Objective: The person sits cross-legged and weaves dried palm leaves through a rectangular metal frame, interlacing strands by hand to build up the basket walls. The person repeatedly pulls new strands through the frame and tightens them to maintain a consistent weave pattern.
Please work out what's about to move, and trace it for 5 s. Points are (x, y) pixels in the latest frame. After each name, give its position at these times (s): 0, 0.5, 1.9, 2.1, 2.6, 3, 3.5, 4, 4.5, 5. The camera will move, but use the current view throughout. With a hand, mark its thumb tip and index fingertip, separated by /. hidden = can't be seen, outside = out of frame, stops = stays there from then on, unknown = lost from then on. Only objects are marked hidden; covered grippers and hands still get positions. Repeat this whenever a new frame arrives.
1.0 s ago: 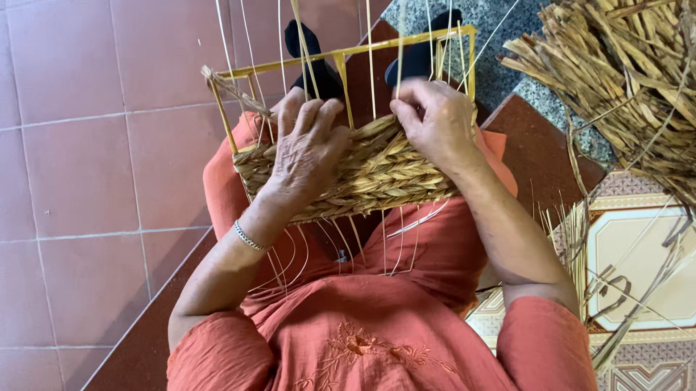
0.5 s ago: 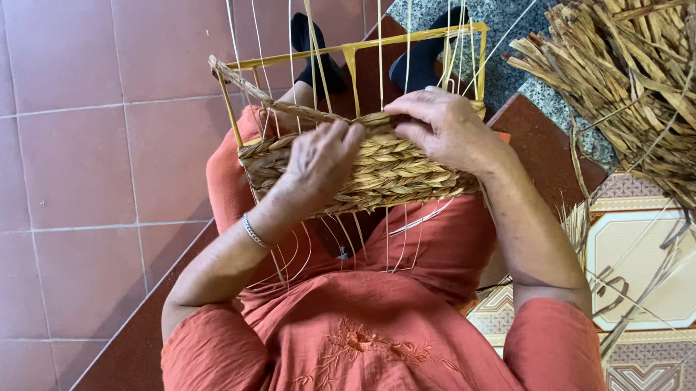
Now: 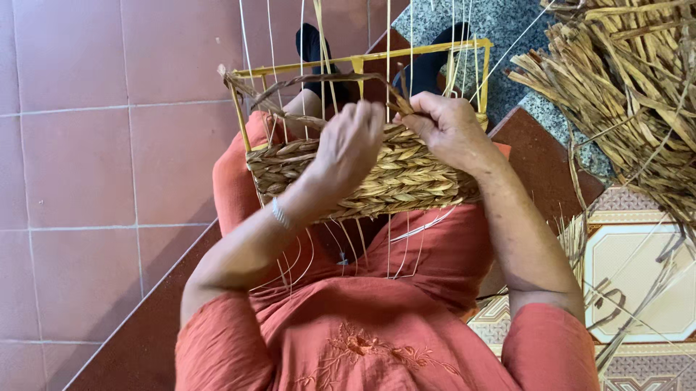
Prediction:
partly woven basket on yellow metal frame: (364, 147) (365, 146) (341, 158) (341, 156) (341, 157) (355, 149) (355, 138) (366, 133) stops
dried palm leaf strand: hidden hidden hidden hidden hidden (523, 99) (369, 167) (132, 188) (295, 126) (297, 123)
left hand: (379, 122)/(380, 112) (362, 136)/(370, 133) (274, 152)/(266, 153) (276, 152)/(270, 153) (275, 152)/(268, 151) (356, 158)/(357, 136) (366, 164)/(380, 159) outside/(2, 137) (395, 116)/(389, 108) (361, 165)/(347, 147)
right hand: (404, 122)/(404, 121) (389, 118)/(386, 114) (528, 106)/(536, 94) (522, 108)/(531, 102) (539, 96)/(544, 97) (520, 124)/(524, 122) (377, 202)/(382, 197) (396, 99)/(398, 86) (407, 128)/(413, 122) (397, 99)/(396, 80)

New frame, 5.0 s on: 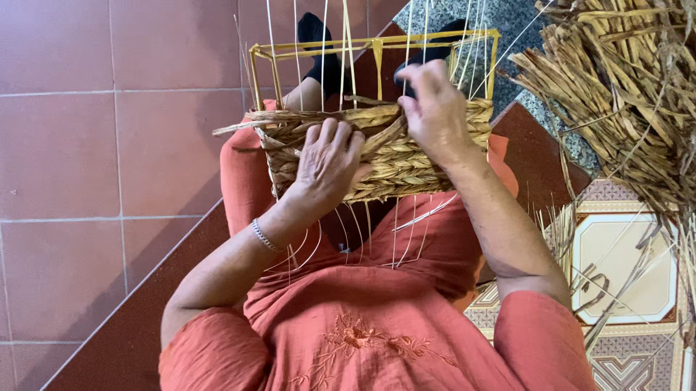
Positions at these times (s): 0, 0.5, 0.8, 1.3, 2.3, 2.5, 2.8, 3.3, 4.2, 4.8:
dried palm leaf strand: (310, 116) (291, 119) (279, 121) (269, 125) (262, 130) (262, 130) (262, 130) (290, 136) (298, 114) (303, 100)
left hand: (370, 158)/(358, 140) (337, 65)/(326, 64) (375, 90)/(376, 95) (375, 93)/(380, 83) (339, 96)/(333, 77) (333, 129)/(338, 100) (298, 97)/(305, 97) (168, 89)/(196, 96) (357, 123)/(365, 109) (295, 85)/(316, 91)
right hand: (403, 97)/(403, 78) (388, 108)/(389, 99) (395, 85)/(406, 67) (387, 105)/(382, 102) (402, 85)/(402, 76) (392, 103)/(392, 97) (387, 105)/(391, 94) (377, 103)/(380, 97) (376, 100)/(376, 97) (369, 97)/(366, 87)

